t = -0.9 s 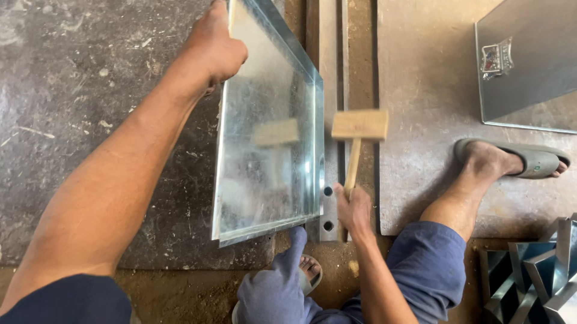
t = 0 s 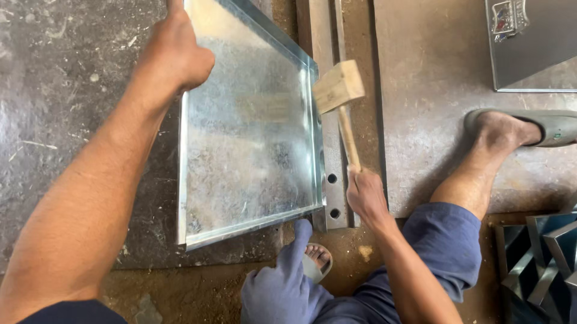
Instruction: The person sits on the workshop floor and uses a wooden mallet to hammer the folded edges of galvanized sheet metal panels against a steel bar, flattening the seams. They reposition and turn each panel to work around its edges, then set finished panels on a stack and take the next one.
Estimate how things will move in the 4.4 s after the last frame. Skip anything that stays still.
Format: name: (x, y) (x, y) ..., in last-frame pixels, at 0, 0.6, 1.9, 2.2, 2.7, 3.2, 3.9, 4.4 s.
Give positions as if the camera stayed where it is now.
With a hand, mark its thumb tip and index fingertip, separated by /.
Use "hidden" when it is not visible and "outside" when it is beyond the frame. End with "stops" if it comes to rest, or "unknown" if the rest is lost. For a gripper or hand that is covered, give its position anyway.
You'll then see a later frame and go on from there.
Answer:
galvanized sheet metal panel: (251, 131) (248, 128) (246, 128) (246, 129) (248, 119) (236, 126) (241, 126) (236, 125)
wooden mallet: (343, 108) (410, 105) (394, 68) (352, 107) (346, 127) (344, 153) (422, 159) (353, 180)
left hand: (193, 55)/(179, 9) (184, 67)/(159, 20) (182, 75)/(168, 44) (180, 70)/(166, 38) (199, 112)/(182, 87) (187, 155)/(178, 135) (195, 162)/(181, 139) (193, 165)/(185, 142)
right hand: (351, 173)/(352, 189) (367, 165)/(355, 178) (361, 143)/(350, 159) (355, 159)/(352, 180) (320, 182)/(328, 180) (341, 201)/(350, 220) (372, 215)/(366, 224) (358, 244)/(358, 254)

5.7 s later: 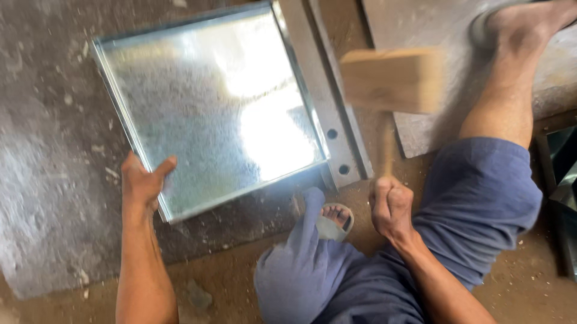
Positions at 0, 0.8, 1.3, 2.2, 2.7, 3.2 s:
galvanized sheet metal panel: (215, 110) (215, 113) (218, 116) (220, 116) (238, 112) (226, 109)
wooden mallet: (389, 103) (353, 51) (333, 7) (314, 0) (337, 90) (351, 135)
left hand: (174, 160)/(160, 145) (171, 158)/(154, 143) (170, 159)/(156, 146) (169, 158)/(154, 146) (190, 152)/(171, 147) (306, 92)/(289, 67)
right hand: (378, 181)/(371, 199) (349, 126)/(350, 145) (338, 97)/(340, 123) (324, 72)/(330, 97) (352, 144)/(358, 160) (362, 193)/(372, 213)

